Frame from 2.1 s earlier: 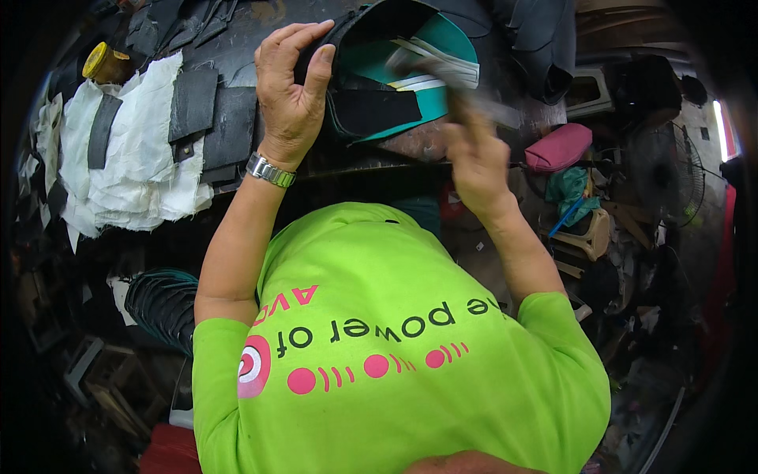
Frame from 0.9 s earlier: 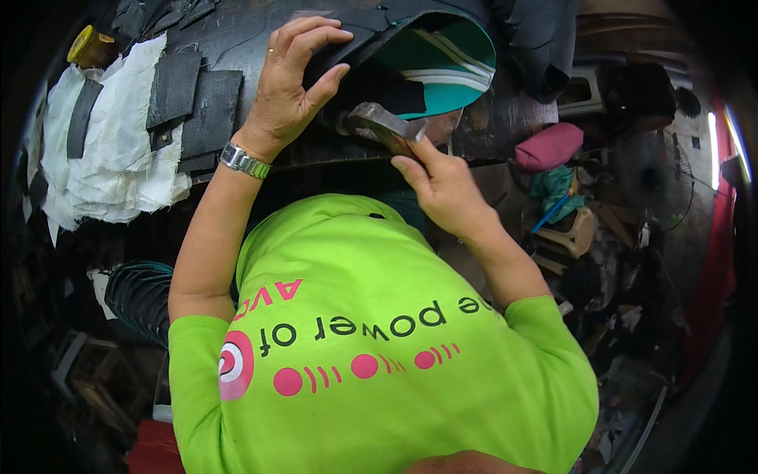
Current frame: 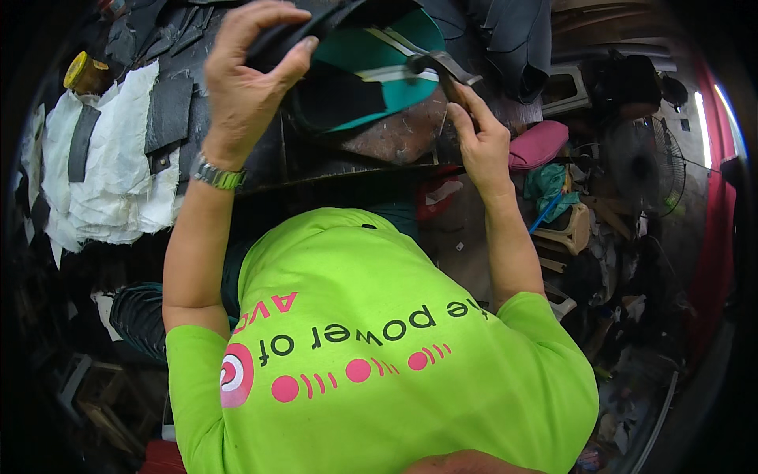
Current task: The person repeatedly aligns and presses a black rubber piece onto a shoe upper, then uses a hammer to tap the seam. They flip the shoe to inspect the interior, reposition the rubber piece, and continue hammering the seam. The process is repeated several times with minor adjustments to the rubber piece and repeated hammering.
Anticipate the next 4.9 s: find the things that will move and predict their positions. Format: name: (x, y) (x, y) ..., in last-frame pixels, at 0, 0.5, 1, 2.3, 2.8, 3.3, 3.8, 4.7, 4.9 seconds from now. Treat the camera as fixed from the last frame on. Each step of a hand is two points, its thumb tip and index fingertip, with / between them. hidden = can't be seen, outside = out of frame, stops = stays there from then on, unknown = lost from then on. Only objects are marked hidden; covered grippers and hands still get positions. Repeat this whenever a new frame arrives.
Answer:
wooden-handled hammer: (448, 83) (472, 113) stops
black shoe upper with teal lining: (358, 62) (335, 67) (328, 55) (526, 66) (527, 59) (525, 65) stops
left hand: (319, 35)/(313, 10) (383, 197)/(396, 190) (320, 188)/(323, 175) (345, 139)/(353, 126) (335, 164)/(342, 154) (328, 169)/(338, 159) (257, 180)/(263, 164) (231, 196)/(222, 164) (249, 178)/(247, 165)
right hand: (452, 113)/(457, 91) (438, 118)/(455, 69) (317, 125)/(330, 93) (505, 105)/(516, 99) (499, 101)/(511, 91) (432, 122)/(446, 120) (271, 189)/(267, 183) (215, 186)/(220, 195) (255, 168)/(250, 171)

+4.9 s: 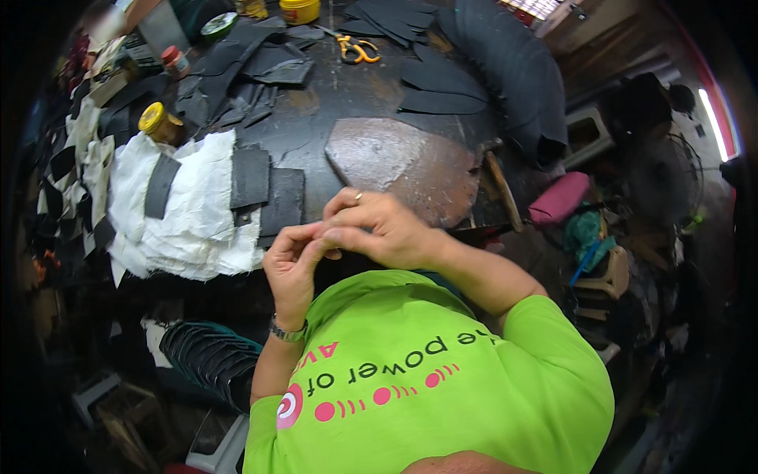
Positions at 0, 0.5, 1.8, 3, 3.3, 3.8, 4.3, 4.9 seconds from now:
black lobed rubber piece: (442, 85) (432, 93) (453, 106) (422, 212) (420, 212) (420, 212) (423, 213) (428, 211)
long black stitched shoe upper panel: (229, 65) (229, 65) (223, 40) (343, 135) (341, 140) stops
left hand: (321, 239)/(320, 228) (344, 230)/(344, 238) (221, 50)/(205, 45) (379, 222)/(385, 190) (388, 218)/(379, 188) (385, 202)/(377, 188) (387, 197)/(381, 186) (386, 199)/(380, 192)
right hand: (331, 230)/(325, 232) (400, 66)/(405, 49) (479, 83)/(466, 67) (414, 192)/(405, 173) (411, 192)/(404, 174) (410, 188)/(403, 171) (408, 187)/(404, 169) (404, 178)/(405, 167)

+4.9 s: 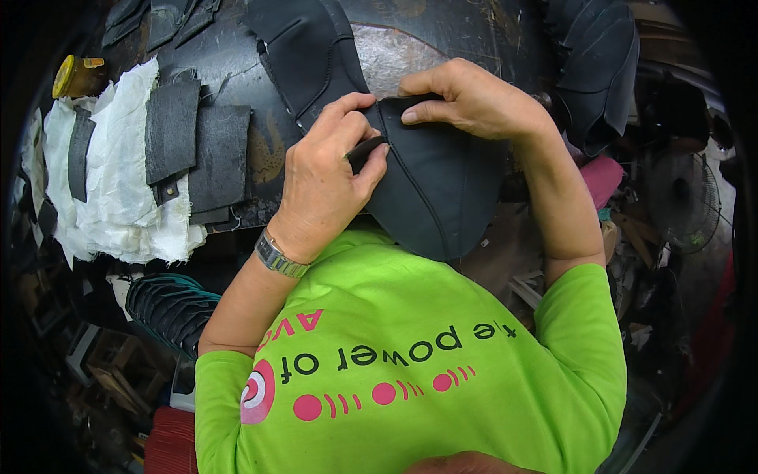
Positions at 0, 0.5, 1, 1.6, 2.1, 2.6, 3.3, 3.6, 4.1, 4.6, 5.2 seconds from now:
black lobed rubber piece: (432, 172) (436, 175) (432, 175) (431, 168) (426, 183) (424, 183) (417, 177) (414, 175) stops
long black stitched shoe upper panel: (310, 62) (316, 67) (312, 55) (309, 56) (313, 59) (311, 74) stops
left hand: (375, 149)/(367, 140) (379, 148)/(368, 139) (378, 149)/(367, 135) (377, 148)/(361, 134) (374, 145)/(366, 124) (351, 155)/(346, 141) (340, 155)/(328, 145) (330, 159)/(315, 150) (329, 159)/(287, 114) (332, 166)/(292, 121) (311, 129)/(270, 81)
right hand: (406, 122)/(411, 103) (402, 117)/(410, 100) (390, 95)/(400, 58) (528, 153)/(532, 106) (395, 156)/(385, 112) (391, 156)/(384, 112) (397, 164)/(373, 142) (398, 165)/(376, 143) (401, 162)/(371, 137) (393, 152)/(332, 141) (435, 141)/(412, 96)

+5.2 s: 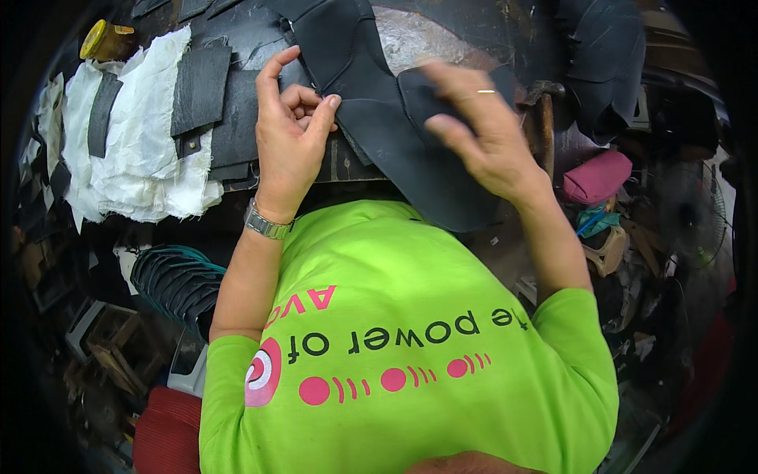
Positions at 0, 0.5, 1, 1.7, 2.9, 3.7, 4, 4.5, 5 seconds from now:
wooden-handled hammer: (546, 128) (591, 109) (480, 89) (458, 135) (381, 111) (461, 139) (485, 140) (457, 88) (545, 50)
black lobed rubber piece: (426, 148) (440, 140) (433, 138) (442, 148) (434, 136) (448, 145) (445, 144) (446, 140) (463, 140)
long black stitched shoe upper panel: (341, 50) (352, 32) (348, 31) (355, 40) (354, 26) (365, 32) (365, 38) (360, 29) (352, 16)
left hand: (334, 98)/(299, 52) (342, 80)/(338, 29) (342, 81)/(330, 36) (349, 82)/(341, 45) (333, 66)/(345, 49) (363, 97)/(359, 44) (363, 100)/(362, 51) (359, 97)/(363, 50) (449, 96)/(447, 49)
right hand: (451, 117)/(431, 71) (571, 132)/(582, 101) (471, 108)/(480, 70) (467, 169)/(467, 130) (408, 144)/(397, 101) (478, 170)/(483, 128) (479, 167)/(485, 134) (464, 122)/(466, 89) (536, 69)/(546, 53)

